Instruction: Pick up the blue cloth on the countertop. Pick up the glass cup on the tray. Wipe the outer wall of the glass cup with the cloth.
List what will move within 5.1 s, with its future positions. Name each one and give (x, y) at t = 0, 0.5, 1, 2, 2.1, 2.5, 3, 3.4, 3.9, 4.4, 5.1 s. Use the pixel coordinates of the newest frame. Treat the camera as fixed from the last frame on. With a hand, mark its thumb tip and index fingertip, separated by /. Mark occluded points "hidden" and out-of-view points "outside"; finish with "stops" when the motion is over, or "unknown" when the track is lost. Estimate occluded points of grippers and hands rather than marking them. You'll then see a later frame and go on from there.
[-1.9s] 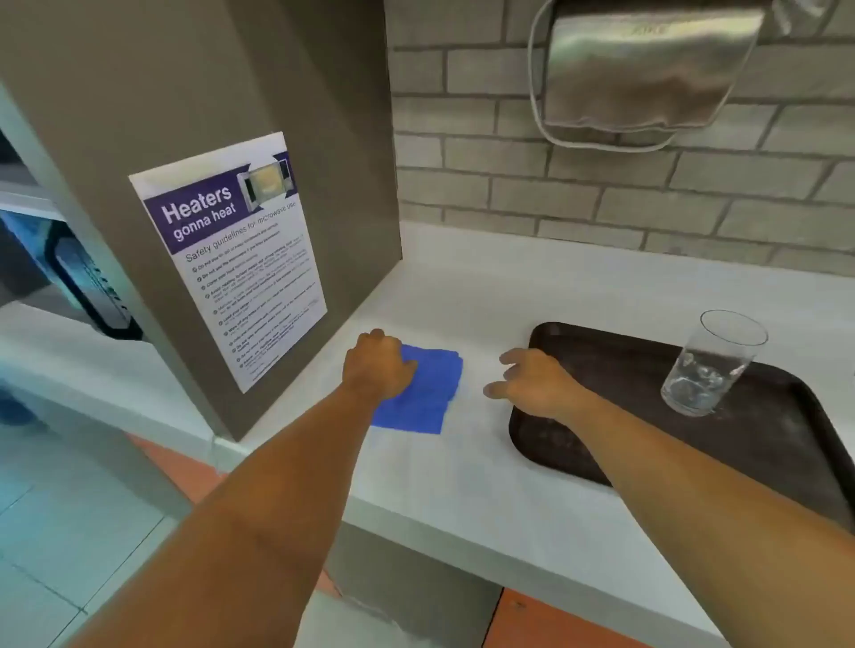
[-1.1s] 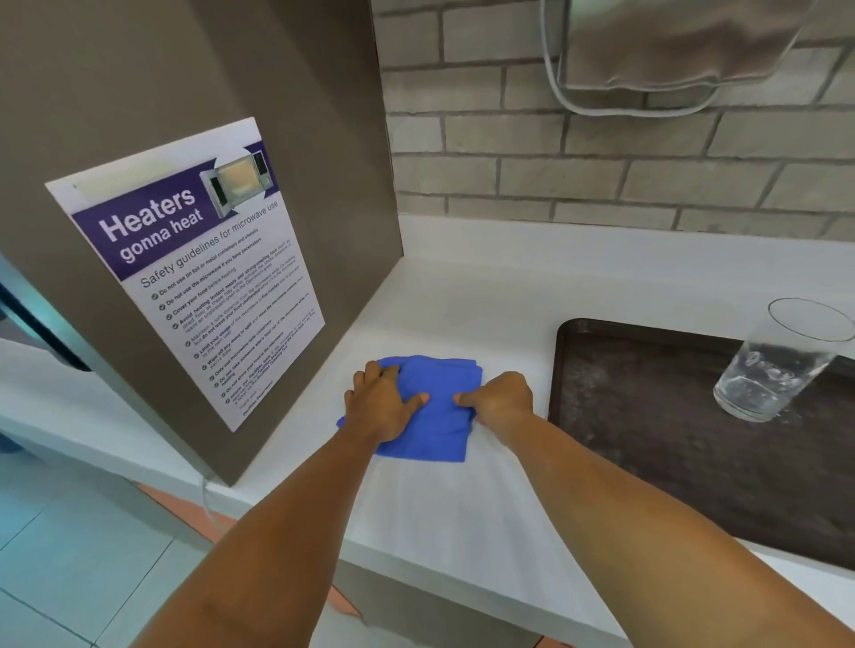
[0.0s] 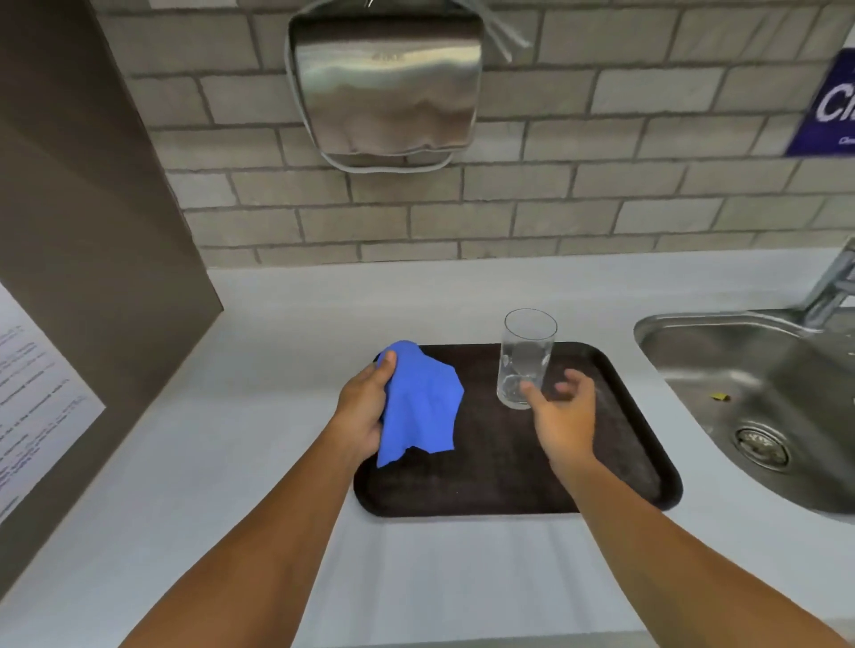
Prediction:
blue cloth: (417, 402) (435, 396) (441, 360) (437, 319) (417, 328) (425, 305) (408, 327) (406, 314) (394, 338) (454, 302) (452, 297)
clear glass cup: (525, 359) (526, 358) (512, 338) (464, 336) (459, 334) (457, 324) (458, 333) (453, 334) (433, 347) (473, 332) (468, 347)
left hand: (395, 352)/(408, 360) (416, 348)/(420, 353) (427, 317)/(430, 319) (462, 305)/(441, 288) (427, 289)/(418, 297) (448, 293)/(441, 283) (401, 268)/(407, 283) (407, 260)/(406, 267) (386, 286)/(387, 301) (470, 322)/(466, 296) (466, 307)/(465, 279)
right hand: (521, 384)/(558, 371) (511, 388)/(524, 348) (502, 354)/(515, 331) (462, 313)/(434, 327) (469, 314)/(432, 332) (468, 303)/(421, 318) (477, 311)/(426, 329) (478, 311)/(427, 330) (466, 324)/(436, 340) (454, 319)/(443, 331) (469, 320)/(433, 333)

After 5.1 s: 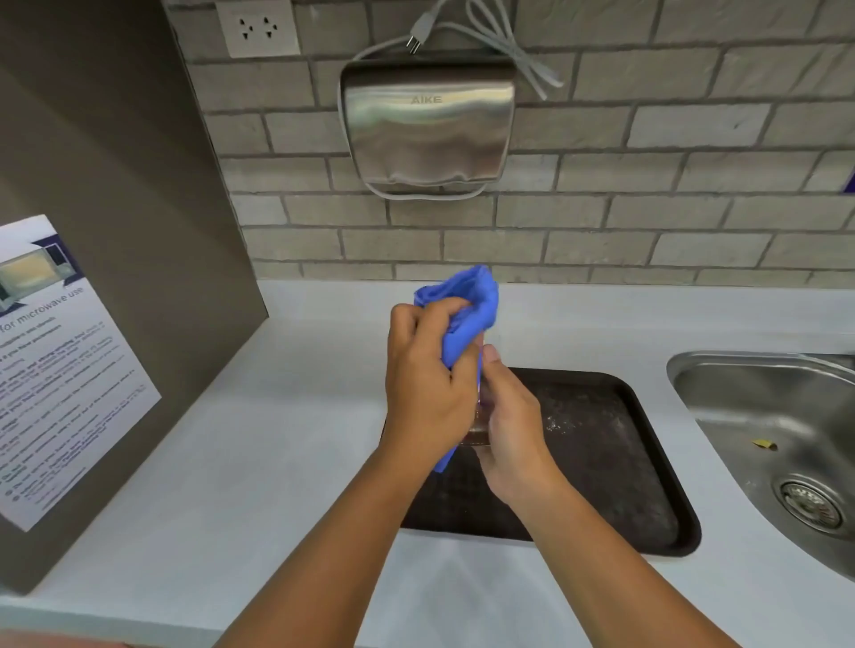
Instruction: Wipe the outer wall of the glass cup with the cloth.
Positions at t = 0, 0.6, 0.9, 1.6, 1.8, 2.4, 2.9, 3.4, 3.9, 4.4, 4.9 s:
blue cloth: (464, 325) (445, 327) (427, 359) (444, 334) (461, 324) (458, 323) (432, 366) (433, 346) (429, 379) (433, 372) (431, 365)
clear glass cup: (478, 371) (478, 362) (470, 365) (482, 368) (493, 368) (482, 370) (477, 373) (473, 372) (473, 380) (482, 388) (470, 384)
left hand: (475, 334)/(476, 309) (452, 301)/(449, 295) (417, 310)/(428, 314) (458, 314)/(448, 309) (478, 315)/(475, 304) (466, 321)/(465, 313) (423, 318)/(433, 332) (442, 319)/(437, 316) (418, 323)/(427, 330) (426, 319)/(438, 329) (425, 324)/(426, 333)
right hand: (480, 346)/(448, 356) (498, 346)/(450, 354) (497, 346)/(447, 359) (478, 351)/(456, 360) (485, 340)/(455, 353) (491, 346)/(446, 353) (502, 348)/(458, 363) (471, 352)/(460, 363) (496, 354)/(441, 371) (510, 357)/(443, 372) (471, 363)/(450, 376)

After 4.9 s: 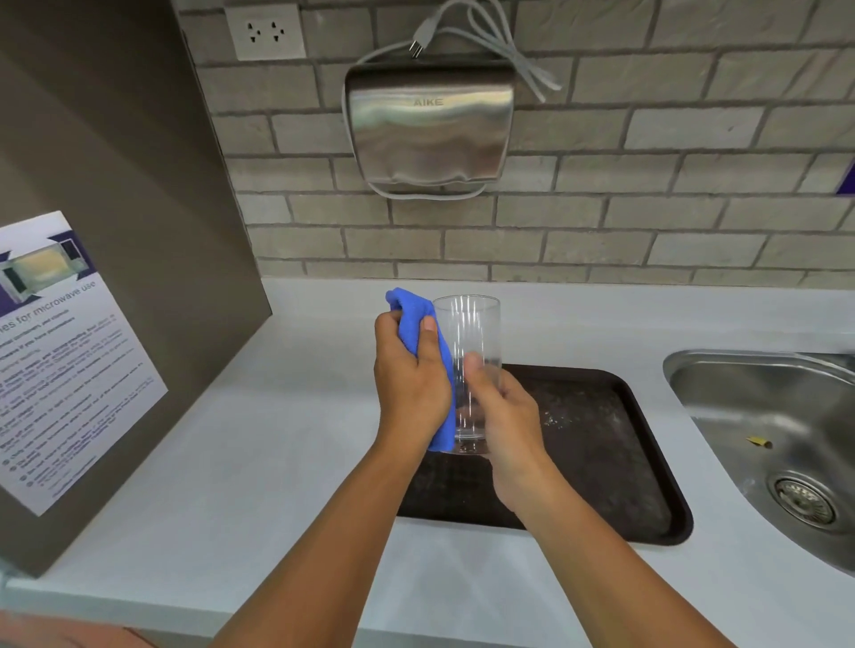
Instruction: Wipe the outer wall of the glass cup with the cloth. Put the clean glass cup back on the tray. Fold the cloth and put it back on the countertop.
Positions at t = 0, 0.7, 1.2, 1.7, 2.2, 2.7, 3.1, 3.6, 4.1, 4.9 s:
blue cloth: (430, 355) (435, 372) (439, 368) (438, 359) (438, 390) (437, 398) (423, 420) (420, 429) (419, 427) (344, 452)
clear glass cup: (468, 374) (478, 370) (480, 370) (475, 378) (479, 380) (504, 390) (523, 396) (529, 392) stops
left hand: (425, 316)/(425, 325) (429, 323)/(439, 327) (429, 317)/(440, 325) (437, 325)/(435, 333) (431, 343)/(443, 351) (423, 357)/(431, 359) (400, 380)/(417, 387) (401, 389)/(416, 396) (404, 388)/(414, 396) (333, 424)/(335, 412)
right hand: (468, 353)/(449, 368) (491, 353)/(449, 367) (504, 352)/(448, 368) (468, 363)/(451, 378) (499, 360)/(449, 373) (484, 405)/(490, 380) (499, 422)/(523, 383) (509, 415)/(534, 380) (510, 430)/(549, 386) (366, 409)/(365, 409)

